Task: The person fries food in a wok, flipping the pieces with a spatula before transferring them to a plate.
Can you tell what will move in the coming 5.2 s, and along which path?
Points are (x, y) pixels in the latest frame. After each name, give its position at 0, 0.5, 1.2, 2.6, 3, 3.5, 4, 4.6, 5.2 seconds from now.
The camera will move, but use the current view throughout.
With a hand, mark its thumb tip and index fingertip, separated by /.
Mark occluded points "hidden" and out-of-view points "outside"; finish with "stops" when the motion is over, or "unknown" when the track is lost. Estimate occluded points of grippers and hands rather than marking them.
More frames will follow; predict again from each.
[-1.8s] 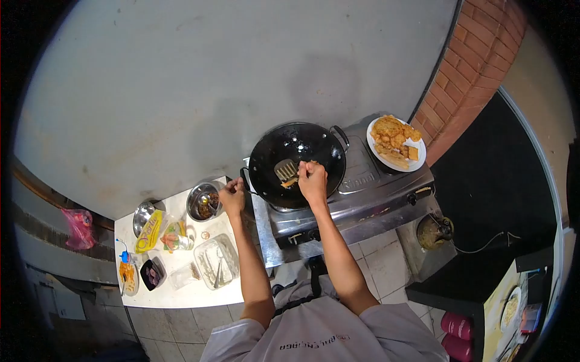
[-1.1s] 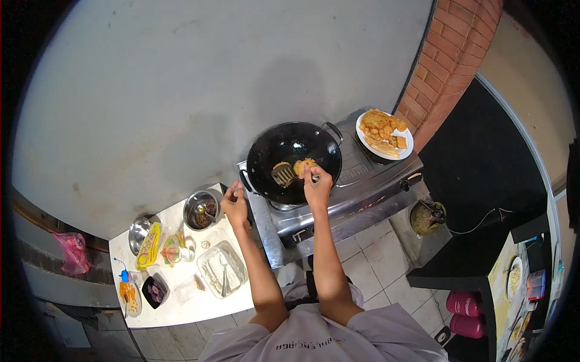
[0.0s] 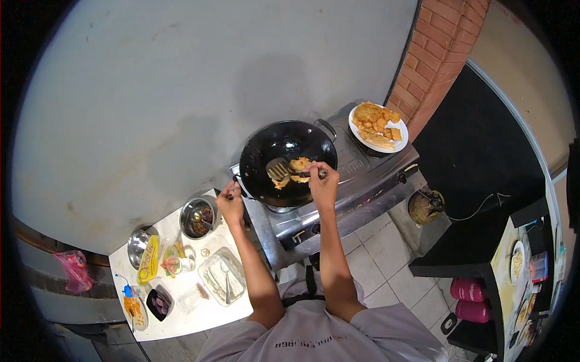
slotted metal spatula: (290, 173) (290, 174) (299, 177) (312, 164) (313, 168) (310, 165) (304, 168) (304, 166) (310, 153)
left hand: (238, 183)/(233, 181) (238, 183)/(234, 180) (242, 181)/(237, 176) (248, 173)/(244, 172) (247, 181)/(241, 181) (244, 190)/(236, 189) (245, 197)/(234, 196) (248, 195)/(240, 195) (249, 195)/(240, 195)
right hand: (314, 162)/(308, 169) (316, 164)/(311, 170) (324, 170)/(318, 175) (325, 153)/(325, 160) (323, 153)/(324, 156) (318, 156)/(318, 156) (309, 163)/(308, 160) (308, 164)/(307, 159) (317, 151)/(316, 149)

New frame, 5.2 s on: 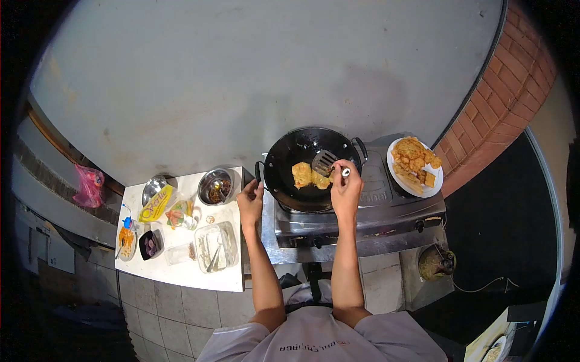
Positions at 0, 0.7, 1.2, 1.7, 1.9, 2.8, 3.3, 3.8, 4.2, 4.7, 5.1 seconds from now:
slotted metal spatula: (330, 166) (316, 187) (309, 200) (321, 205) (326, 205) (323, 185) (338, 174) (334, 179) (328, 184) (346, 174) (334, 171)
left hand: (263, 183)/(256, 181) (252, 202)/(248, 194) (231, 217)/(231, 207) (236, 218)/(237, 208) (247, 217)/(248, 208) (252, 194)/(253, 187) (260, 183)/(261, 176) (254, 191)/(255, 186) (251, 191)/(252, 186) (250, 189)/(250, 184) (256, 181)/(249, 176)
right hand: (338, 166)/(337, 164) (330, 199)/(328, 193) (329, 225)/(326, 218) (337, 224)/(335, 217) (342, 218)/(338, 213) (344, 195)/(338, 189) (358, 180)/(352, 176) (352, 182)/(347, 179) (345, 189)/(342, 186) (357, 171)/(355, 171) (331, 143)/(338, 144)

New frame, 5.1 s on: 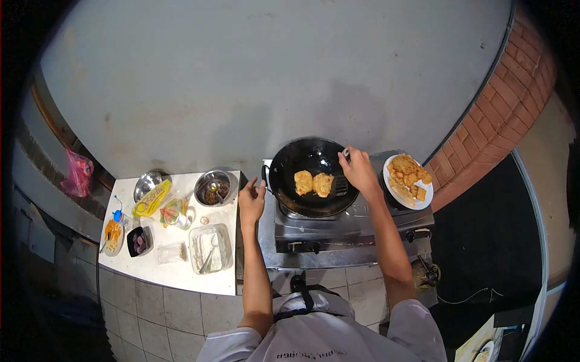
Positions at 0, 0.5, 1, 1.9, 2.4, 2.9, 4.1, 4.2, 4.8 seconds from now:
slotted metal spatula: (342, 178) (343, 181) (346, 179) (337, 183) (340, 182) (346, 178) (347, 179) (346, 180) (352, 173)
golden vegetable fritter: (303, 182) (297, 183) (304, 180) (332, 186) stops
golden vegetable fritter: (323, 185) (315, 187) (316, 185) (320, 179) (321, 175) (328, 171) (329, 183) stops
right hand: (341, 153)/(347, 154) (349, 155)/(352, 160) (352, 158)/(356, 163) (351, 170)/(349, 175) (366, 169)/(360, 175) (385, 171)/(375, 176) (357, 169)/(359, 172) (357, 169)/(360, 172) (361, 161)/(364, 163)

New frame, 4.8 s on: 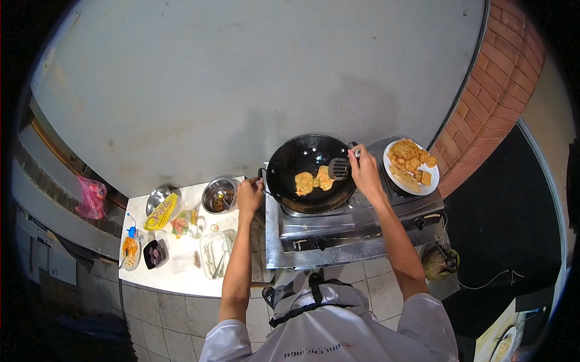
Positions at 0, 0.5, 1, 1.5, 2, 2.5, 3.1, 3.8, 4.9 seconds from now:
slotted metal spatula: (343, 166) (338, 167) (337, 175) (334, 175) (321, 167) (330, 166) (311, 170) (315, 170) (306, 160)
golden vegetable fritter: (304, 184) (304, 184) (284, 175) (292, 172) (305, 172) (308, 175) (310, 179) (301, 175) (296, 167)
golden vegetable fritter: (324, 178) (324, 178) (307, 184) (309, 183) (304, 185) stops
left hand: (261, 179)/(257, 178) (262, 179)/(257, 179) (265, 181)/(259, 182) (263, 181)/(258, 180) (263, 179)/(258, 180) (254, 180)/(250, 180) (248, 184)/(245, 183) (253, 178)/(249, 178) (247, 167)/(244, 166)
right hand: (351, 152)/(355, 153) (334, 144)/(341, 144) (352, 148)/(352, 155) (353, 152)/(350, 159) (339, 153)/(338, 156) (343, 157)/(343, 157) (331, 157)/(329, 159) (330, 168)/(327, 166) (314, 166)/(311, 160)

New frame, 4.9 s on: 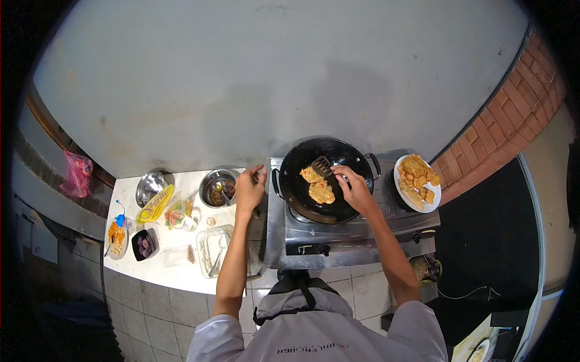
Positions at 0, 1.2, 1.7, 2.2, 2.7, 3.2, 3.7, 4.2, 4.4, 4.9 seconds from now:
slotted metal spatula: (330, 170) (332, 200) (334, 199) (334, 199) (336, 198) stops
left hand: (264, 169)/(259, 166) (258, 170)/(259, 168) (265, 175)/(263, 172) (273, 182)/(269, 178) (272, 179)/(267, 176) (270, 179)/(266, 177) (276, 183)/(271, 180) stops
right hand: (338, 178)/(335, 172) (355, 198)/(358, 203) (358, 195)/(359, 199) (358, 196)/(359, 199) (358, 194)/(360, 197) (363, 187)/(365, 189) stops

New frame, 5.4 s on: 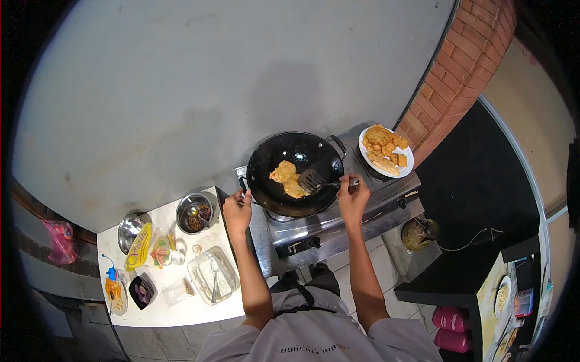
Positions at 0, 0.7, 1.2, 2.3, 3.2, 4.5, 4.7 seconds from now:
slotted metal spatula: (322, 183) (313, 192) stops
right hand: (345, 177)/(344, 179) (328, 178)/(332, 187) (326, 178)/(328, 186) (325, 175)/(329, 183) (328, 171)/(333, 180) (324, 178)/(329, 187) (325, 177)/(329, 186)

